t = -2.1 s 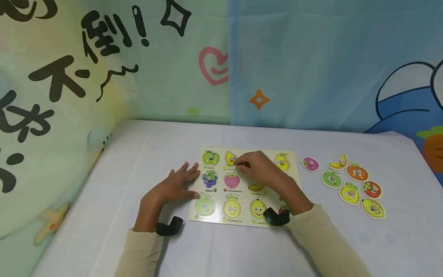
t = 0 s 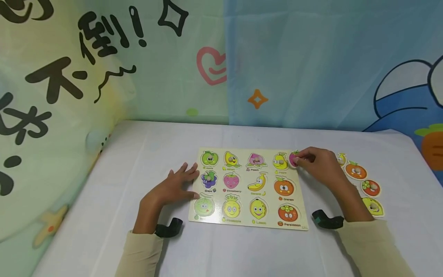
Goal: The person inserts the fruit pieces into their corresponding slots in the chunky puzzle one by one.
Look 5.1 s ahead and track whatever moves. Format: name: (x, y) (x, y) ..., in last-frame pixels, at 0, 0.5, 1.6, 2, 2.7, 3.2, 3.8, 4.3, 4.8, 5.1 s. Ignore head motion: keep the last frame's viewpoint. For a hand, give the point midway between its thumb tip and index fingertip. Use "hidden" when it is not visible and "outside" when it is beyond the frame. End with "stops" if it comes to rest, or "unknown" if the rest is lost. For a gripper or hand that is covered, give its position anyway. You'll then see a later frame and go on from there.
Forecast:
pink strawberry puzzle piece: (294, 159) (264, 165) (230, 181) stops
right hand: (302, 158) (272, 165) (239, 178) (237, 178) (239, 179) (256, 170) (308, 158) (348, 157) (344, 163) (344, 162)

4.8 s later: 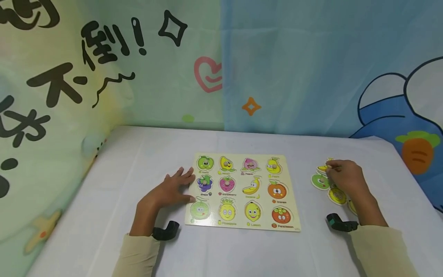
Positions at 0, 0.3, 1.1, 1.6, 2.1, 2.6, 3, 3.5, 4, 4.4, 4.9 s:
yellow banana puzzle piece: (326, 166) (325, 167) (301, 171) (277, 175) (258, 185) (252, 188) stops
right hand: (333, 166) (332, 166) (306, 171) (285, 176) (266, 184) (262, 186) (260, 186) (261, 186) (260, 186) (263, 182) (283, 175)

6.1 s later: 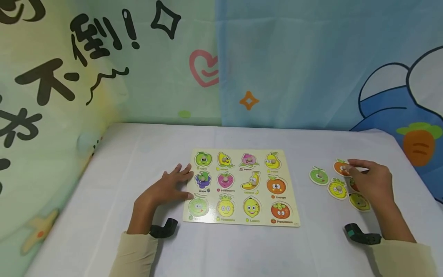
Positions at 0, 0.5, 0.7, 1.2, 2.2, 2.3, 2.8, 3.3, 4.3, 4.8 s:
orange fruit puzzle piece: (343, 168) (335, 168) (330, 164) (305, 167) (279, 183) (277, 184) (275, 184) (275, 184) (278, 182) (278, 182)
right hand: (353, 163) (342, 167) (336, 163) (312, 165) (288, 181) (286, 182) (281, 183) (282, 183) (293, 176) (323, 169)

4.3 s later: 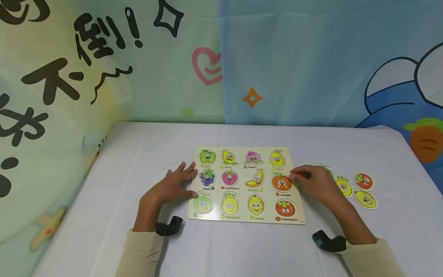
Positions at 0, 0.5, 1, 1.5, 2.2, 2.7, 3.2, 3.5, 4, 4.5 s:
green melon puzzle piece: (326, 169) (326, 169) (318, 177) (313, 175) (289, 172) (261, 179) (241, 190) (229, 195) (211, 199) (208, 202)
right hand: (297, 173) (328, 167) (328, 174) (323, 172) (298, 171) (271, 178) (251, 190) (239, 193) (220, 197) (217, 199)

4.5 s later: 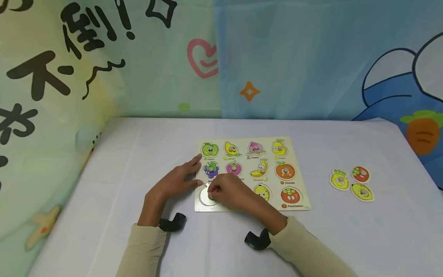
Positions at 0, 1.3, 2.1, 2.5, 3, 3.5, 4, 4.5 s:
yellow pineapple puzzle piece: (339, 180) (339, 180) (339, 180) (339, 180) (336, 180) (311, 171) (280, 172) (249, 183)
right hand: (218, 193) (248, 186) (305, 178) (339, 174) (342, 177) (317, 168) (287, 171) (258, 182)

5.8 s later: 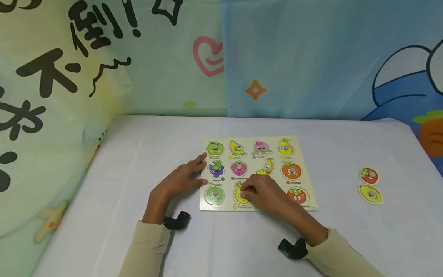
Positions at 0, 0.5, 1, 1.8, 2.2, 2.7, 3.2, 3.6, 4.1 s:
yellow lemon puzzle piece: (370, 194) (370, 194) (370, 194) (370, 194) (370, 194) (369, 193) (367, 193) (360, 188) (331, 181)
right hand: (250, 191) (249, 191) (257, 193) (295, 191) (329, 188) (364, 187) (372, 191) (366, 186) (336, 180)

